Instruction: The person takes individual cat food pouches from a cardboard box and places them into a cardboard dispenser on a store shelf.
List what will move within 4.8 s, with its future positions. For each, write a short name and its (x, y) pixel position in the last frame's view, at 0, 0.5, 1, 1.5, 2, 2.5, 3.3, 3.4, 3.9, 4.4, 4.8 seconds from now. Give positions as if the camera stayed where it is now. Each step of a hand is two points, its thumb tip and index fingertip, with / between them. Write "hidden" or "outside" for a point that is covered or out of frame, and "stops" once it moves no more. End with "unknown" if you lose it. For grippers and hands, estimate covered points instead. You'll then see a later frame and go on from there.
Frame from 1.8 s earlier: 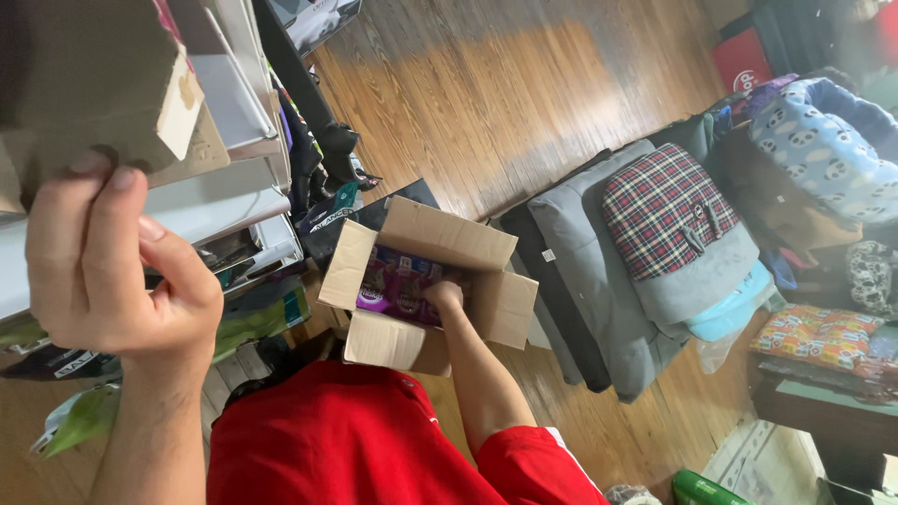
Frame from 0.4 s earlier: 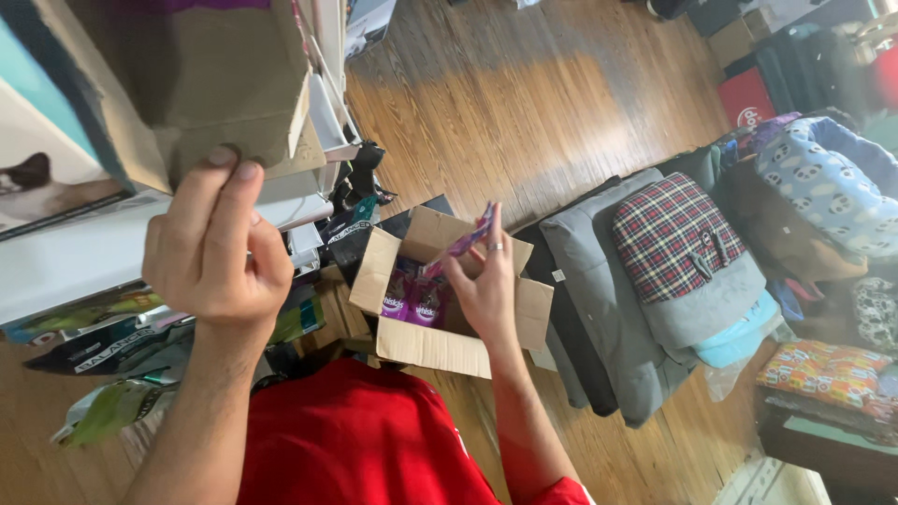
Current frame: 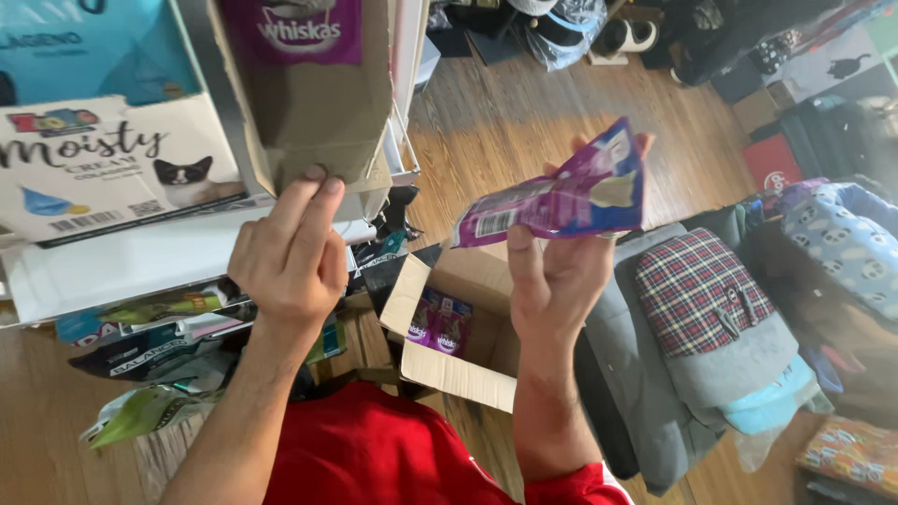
purple Whiskas cat food pouch: (554, 199) outside (297, 27) outside (315, 20) outside outside outside outside (307, 25) (307, 25)
left hand: (300, 220)/(335, 189) (310, 210)/(333, 182) (307, 220)/(328, 192) (308, 224)/(331, 192) (316, 213)/(332, 200) (306, 217)/(333, 196) (309, 216)/(329, 183) (301, 213)/(328, 180) (302, 213)/(332, 184) (308, 213)/(333, 186) (319, 216)/(336, 189)
right hand: (516, 219)/(606, 151) (315, 33)/outside (254, 47)/outside (266, 45)/outside (293, 120)/(308, 104) (305, 66)/(305, 67) outside (273, 44)/(313, 76) (312, 75)/(316, 93) (301, 104)/(310, 109) (484, 203)/(470, 189)

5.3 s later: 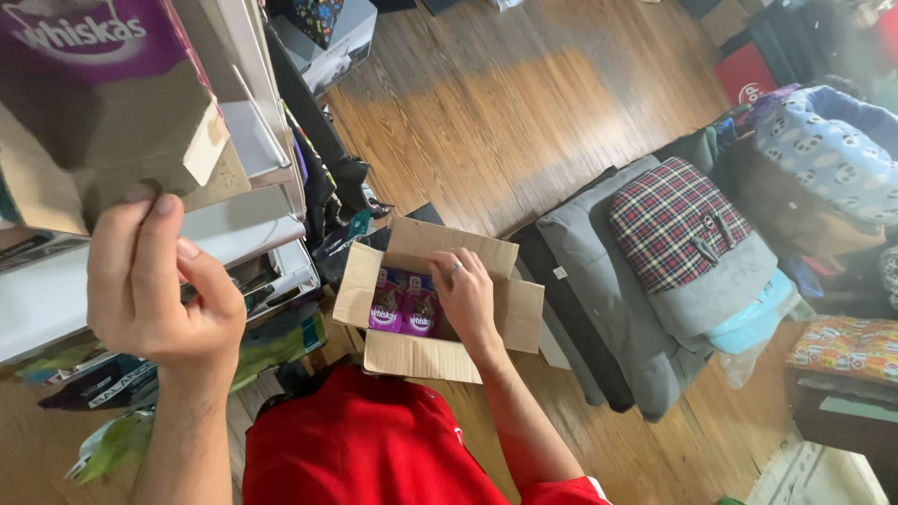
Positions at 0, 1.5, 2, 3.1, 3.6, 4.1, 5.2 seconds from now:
purple Whiskas cat food pouch: (420, 306) (401, 289) (381, 232) outside outside outside outside
left hand: (169, 239)/(171, 203) (168, 242)/(171, 211) (173, 227)/(185, 195) (161, 226)/(181, 187) (152, 226)/(176, 188) (153, 225)/(181, 185) (145, 232)/(169, 187)
right hand: (432, 261)/(431, 256) (400, 318)/(421, 273) (362, 261)/(405, 185) outside/(88, 14) outside/(38, 11) (33, 64)/(120, 106) (66, 90)/(82, 87)

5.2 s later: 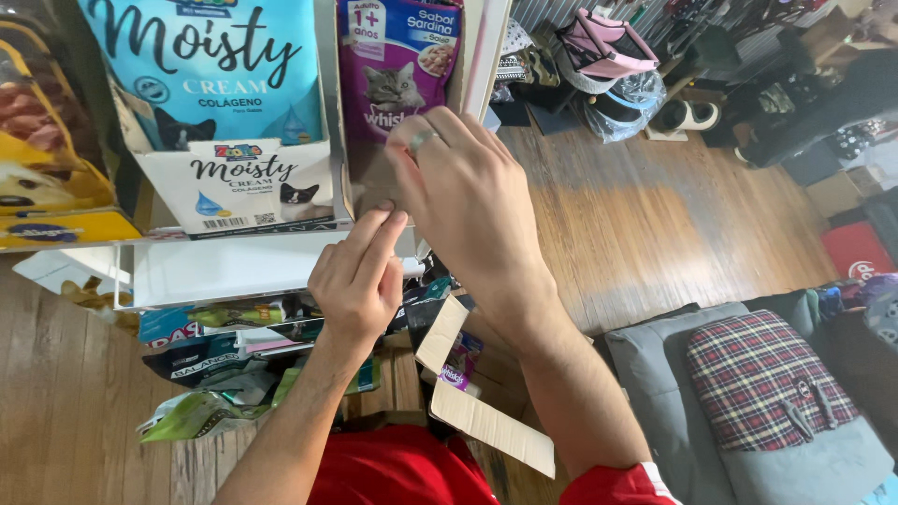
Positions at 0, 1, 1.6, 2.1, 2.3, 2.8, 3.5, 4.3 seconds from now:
purple Whiskas cat food pouch: (460, 362) (462, 367) (454, 369) (467, 376) (476, 373) (538, 282) (405, 103) (412, 79)
left hand: (368, 242)/(400, 218) (388, 247)/(399, 226) (385, 250)/(397, 229) (389, 248)/(402, 229) (388, 248)/(401, 228) (374, 241)/(401, 222) (380, 242)/(402, 225) (384, 245)/(405, 233)
right hand: (398, 152)/(404, 152) (463, 371)/(484, 358) (438, 362)/(483, 358) (457, 389)/(488, 366) (465, 392)/(499, 359) (504, 316)/(553, 248) (372, 138)/(477, 70) (384, 178)/(379, 142)

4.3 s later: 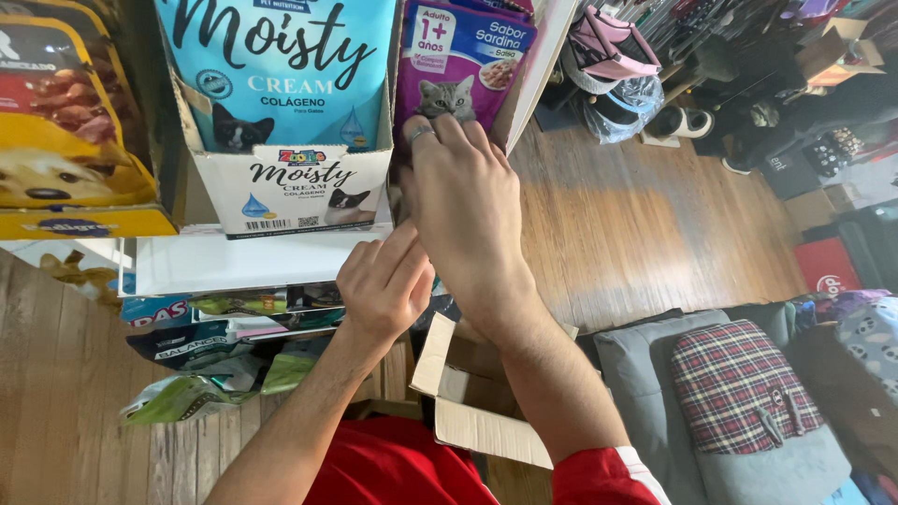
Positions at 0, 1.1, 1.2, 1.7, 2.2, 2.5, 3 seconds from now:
purple Whiskas cat food pouch: (457, 79) (441, 127) stops
left hand: (414, 247)/(436, 236) (419, 245)/(446, 220) (423, 244)/(447, 218) (427, 253)/(437, 220) (396, 342)/(407, 314) (386, 403)/(379, 386) (297, 462)/(288, 420)
right hand: (417, 178)/(418, 141) (463, 196)/(458, 179) (475, 208)/(473, 195) (531, 278)/(516, 254) (458, 390)/(449, 378) (432, 438)/(414, 431) (342, 458)/(326, 416)

